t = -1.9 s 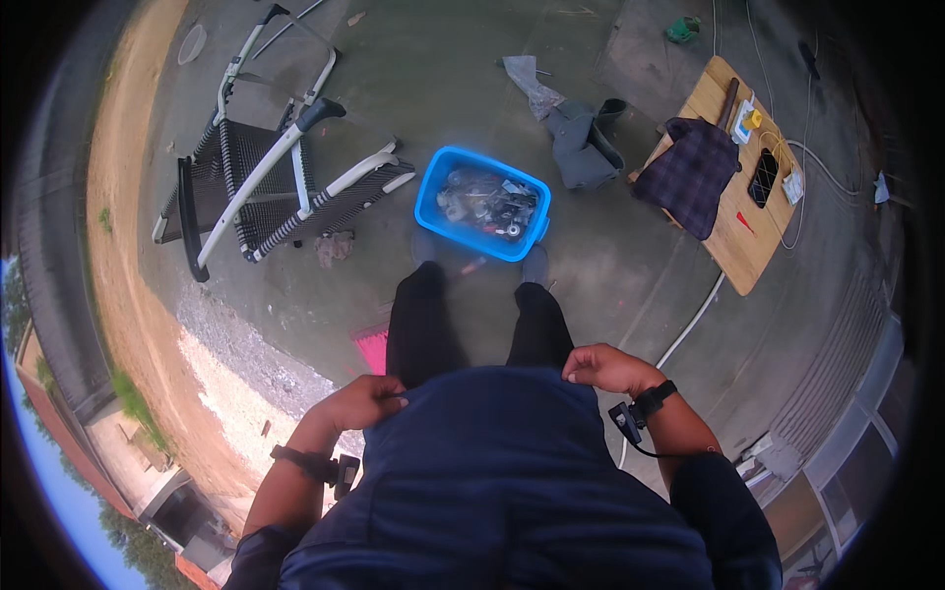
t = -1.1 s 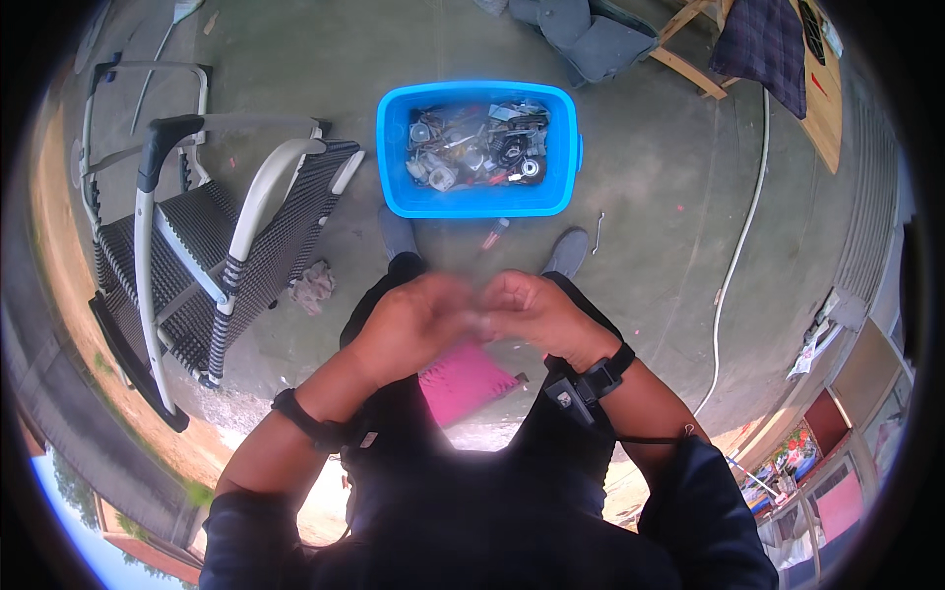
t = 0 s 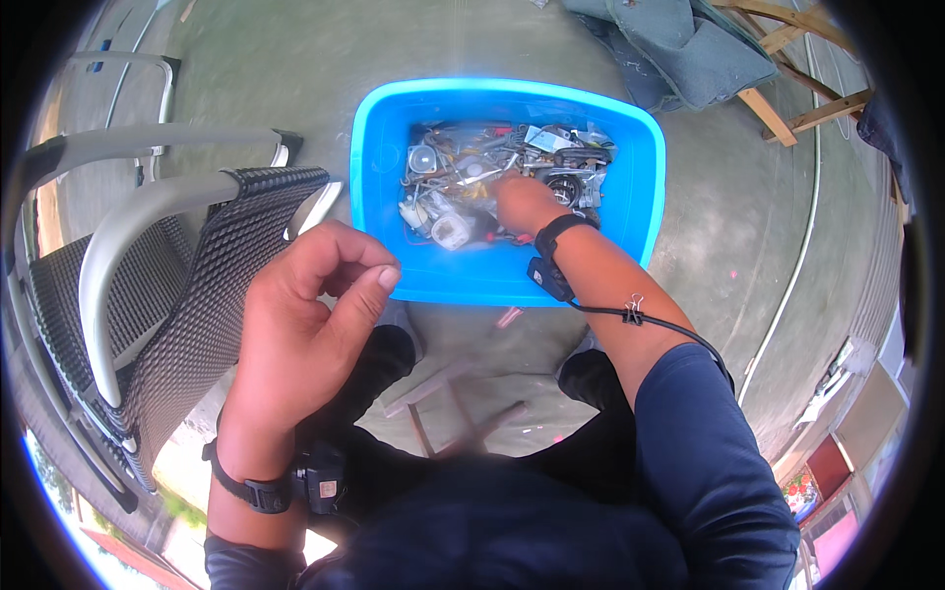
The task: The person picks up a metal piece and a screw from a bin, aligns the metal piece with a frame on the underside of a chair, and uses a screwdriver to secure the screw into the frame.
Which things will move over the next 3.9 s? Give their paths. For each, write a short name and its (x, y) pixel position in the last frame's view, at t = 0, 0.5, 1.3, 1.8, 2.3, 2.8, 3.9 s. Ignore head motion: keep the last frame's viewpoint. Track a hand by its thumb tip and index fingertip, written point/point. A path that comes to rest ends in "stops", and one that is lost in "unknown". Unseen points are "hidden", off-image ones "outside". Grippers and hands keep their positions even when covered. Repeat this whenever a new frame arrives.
brass screw: hidden hidden (476, 345) (348, 341) (330, 283) (353, 268) (322, 258)
black coiled cable: (565, 189) (565, 189) (565, 189) (565, 189) (553, 157) (541, 127) (530, 149)
left hand: (386, 279)/(379, 272) (363, 286)/(355, 281) (417, 348)/(437, 302) (300, 344)/(306, 314) (297, 288)/(290, 280) (318, 269)/(311, 261) (294, 263)/(289, 258)
right hand: (501, 204)/(501, 197) (504, 199)/(497, 193) (510, 386)/(521, 323) (473, 223)/(467, 171) (545, 204)/(522, 189) (552, 136)/(552, 117) (522, 200)/(526, 203)

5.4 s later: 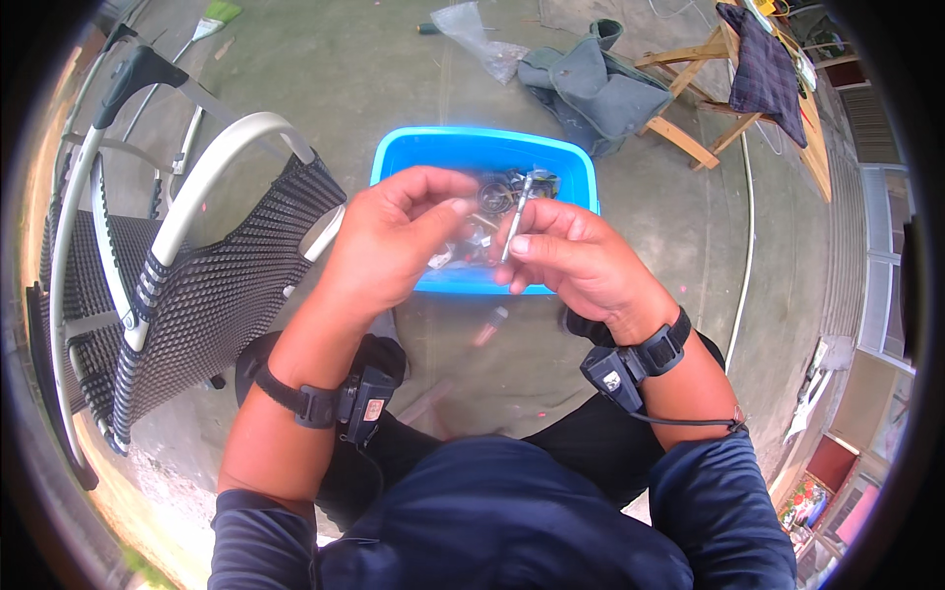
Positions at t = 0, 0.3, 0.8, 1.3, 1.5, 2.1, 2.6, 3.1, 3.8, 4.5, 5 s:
brass screw: hidden hidden (482, 226) (488, 228) (491, 233) (501, 208) (505, 209) (498, 204) (486, 197) (486, 214) (492, 198)
long silver bolt: (517, 217) (498, 230) (492, 249) (504, 251) (509, 252) (524, 253) (524, 251) (484, 229) (483, 241) (489, 227) (498, 216)
left hand: (464, 206)/(472, 190) (454, 197)/(463, 179) (452, 212)/(461, 206) (458, 217)/(465, 213) (461, 218)/(466, 216) (467, 225)/(461, 224) (466, 230)/(464, 212) (480, 231)/(484, 225) (458, 204)/(466, 220) (452, 201)/(460, 216) (467, 212)/(459, 197)
right hand: (515, 242)/(503, 239) (502, 261)/(503, 248) (506, 259)/(497, 240) (509, 259)/(504, 242) (511, 258)/(506, 242) (518, 254)/(510, 233) (520, 252)/(509, 235) (510, 250)/(502, 231) (495, 272)/(488, 228) (519, 236)/(506, 225) (519, 215)/(503, 206)

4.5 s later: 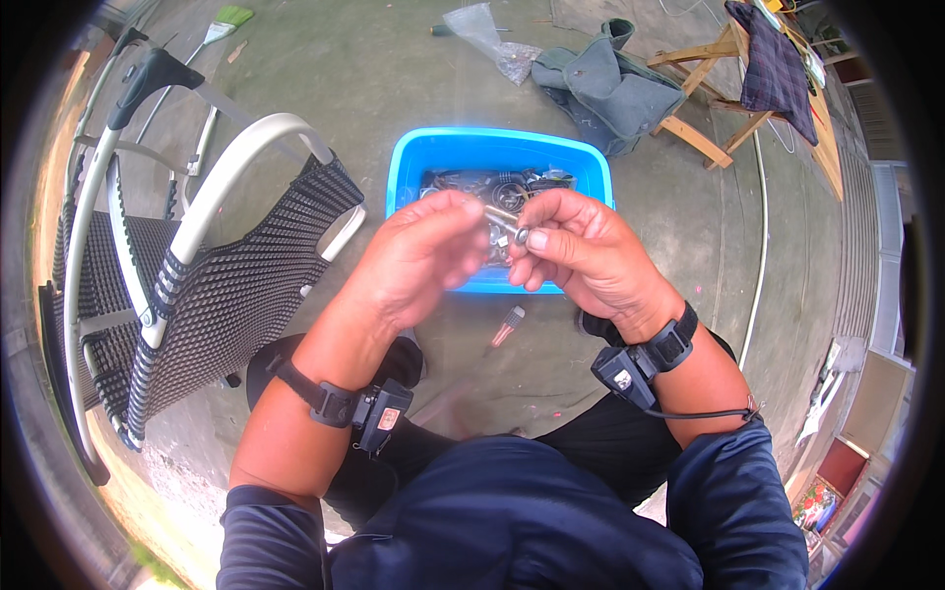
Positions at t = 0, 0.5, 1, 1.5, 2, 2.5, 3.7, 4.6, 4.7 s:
brass screw: (502, 212) (508, 197) (500, 196) (538, 149) (525, 164) (479, 187) hidden hidden hidden
long silver bolt: (505, 226) (514, 215) (500, 218) (509, 190) (515, 199) (118, 411) (61, 389) (66, 380) (66, 376)
left hand: (469, 200)/(477, 215) (484, 211)/(475, 196) (491, 229)/(485, 210) (483, 225)/(477, 207) (480, 224)/(480, 207) (121, 412)/(119, 387) (48, 390)/(52, 389) (62, 376)/(62, 371) (66, 374)/(65, 369)
right hand: (535, 234)/(523, 223) (534, 214)/(518, 205) (526, 224)/(504, 216) (558, 186)/(539, 168) (548, 195)/(525, 183) (512, 212)/(491, 201) unknown

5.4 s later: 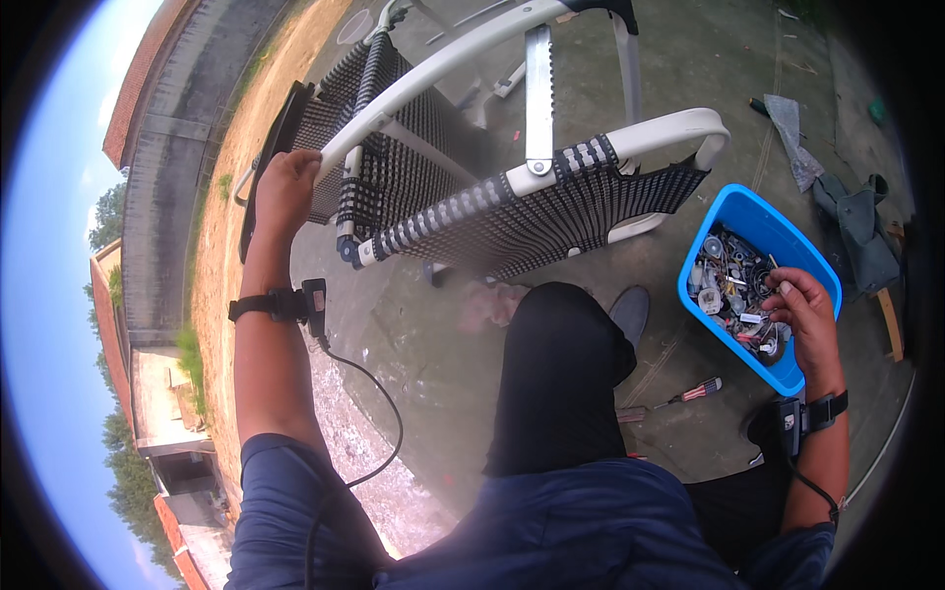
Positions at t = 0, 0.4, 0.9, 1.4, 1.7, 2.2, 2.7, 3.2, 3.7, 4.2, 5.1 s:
brass screw: (774, 263) (770, 260) (815, 286) (576, 314) (312, 355) hidden hidden hidden hidden hidden hidden
long silver bolt: (314, 165) (314, 167) (321, 161) (314, 168) (309, 173) (300, 181) hidden hidden hidden hidden hidden
folding mesh chair with white frame: (447, 159) (447, 159) (447, 159) (447, 159) (447, 159) (437, 151) (478, 140) (477, 135) (481, 128) stops
left hand: (313, 165)/(315, 158) (311, 173)/(321, 158) (323, 163)/(329, 143) (290, 255)/(300, 232) (307, 395)/(331, 351) (332, 282)/(339, 271) (371, 209)/(391, 198) (363, 205)/(380, 195) (365, 195)/(381, 197) stops
right hand: (785, 284)/(774, 273) (783, 280)/(772, 271) (822, 310)/(819, 263) (583, 365)/(580, 258) (311, 384)/(314, 309) (317, 179)/(316, 154) (330, 150)/(358, 145) (320, 152)/(355, 136) (317, 151)/(355, 126) (318, 146)/(370, 97) (321, 148)/(369, 138)

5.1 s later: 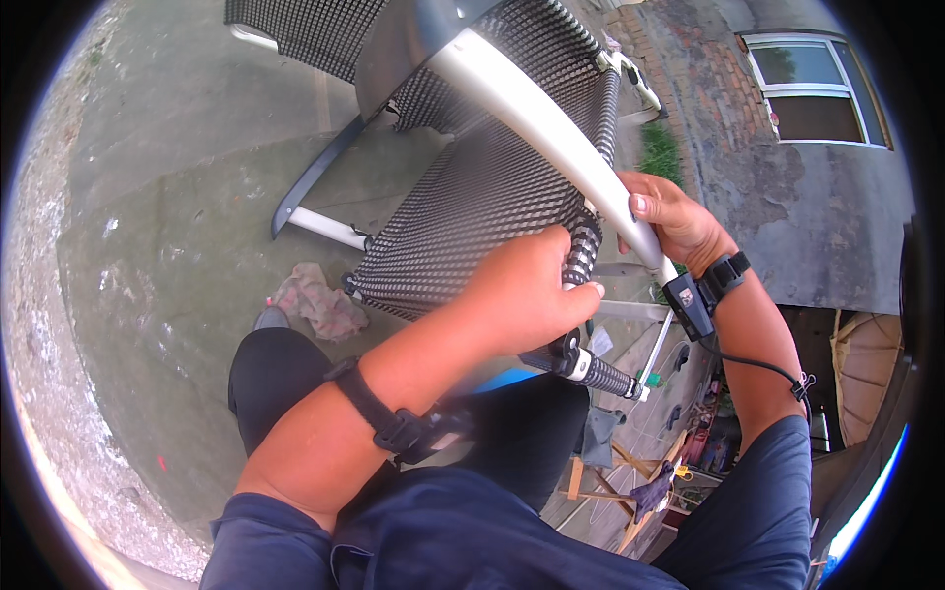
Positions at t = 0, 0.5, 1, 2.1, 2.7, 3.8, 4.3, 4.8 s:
folding mesh chair with white frame: (509, 177) (513, 183) (519, 191) (531, 192) (521, 198) (491, 206) (523, 210) (536, 217)
left hand: (591, 290)/(563, 280) (589, 292)/(562, 280) (593, 291)/(564, 275) (590, 283)/(570, 275) (584, 284)/(557, 273) (573, 279)/(534, 275) (549, 243)/(528, 251) (541, 235)/(523, 248)
right hand: (637, 196)/(597, 199) (634, 197)/(616, 182) (635, 200)/(634, 199) (635, 193)/(630, 189) (634, 188)/(613, 190) (630, 194)/(606, 183) (634, 202)/(629, 186) (636, 204)/(628, 192)

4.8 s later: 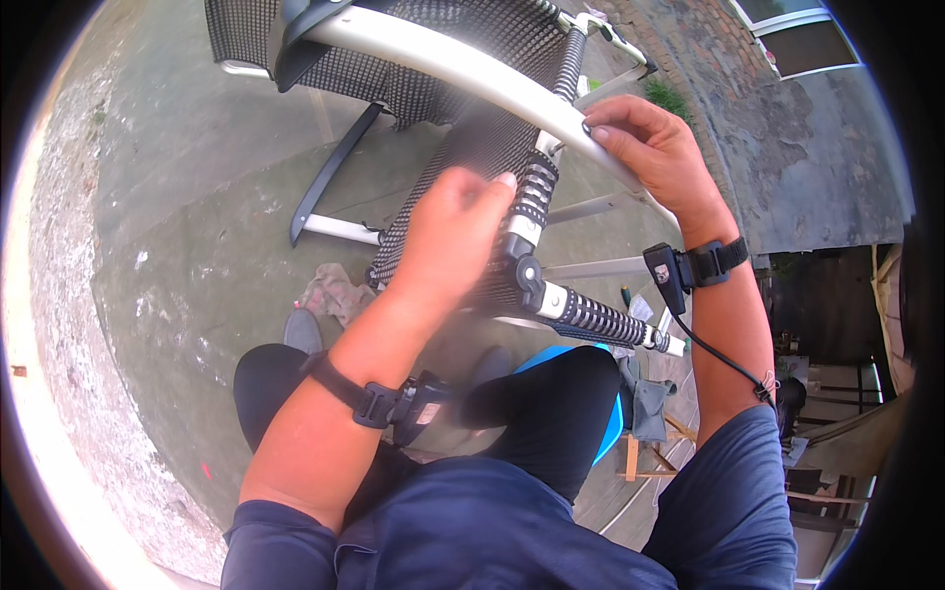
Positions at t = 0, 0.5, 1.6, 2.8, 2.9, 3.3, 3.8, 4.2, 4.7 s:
brass screw: hidden hidden (439, 174) (437, 178) (435, 178) (432, 187) (394, 176) (360, 166) (317, 156)
folding mesh chair with white frame: (495, 162) (489, 160) (488, 161) (492, 156) (492, 156) (492, 156) (492, 156) (492, 156) (530, 152)
left hand: (507, 180)/(497, 198) (488, 168)/(480, 189) (458, 180)/(459, 158) (448, 170)/(441, 156) (444, 170)/(438, 157) (442, 176)/(433, 171) (410, 172)/(411, 160) (433, 179)/(438, 176) (284, 104)/(326, 115)
right hand: (599, 133)/(589, 124) (597, 133)/(589, 125) (595, 130)/(588, 122) (676, 140)/(666, 129) (685, 155)/(675, 144) (695, 227)/(689, 215) (702, 297)/(699, 288) (691, 310)/(688, 301) (665, 299)/(660, 289)

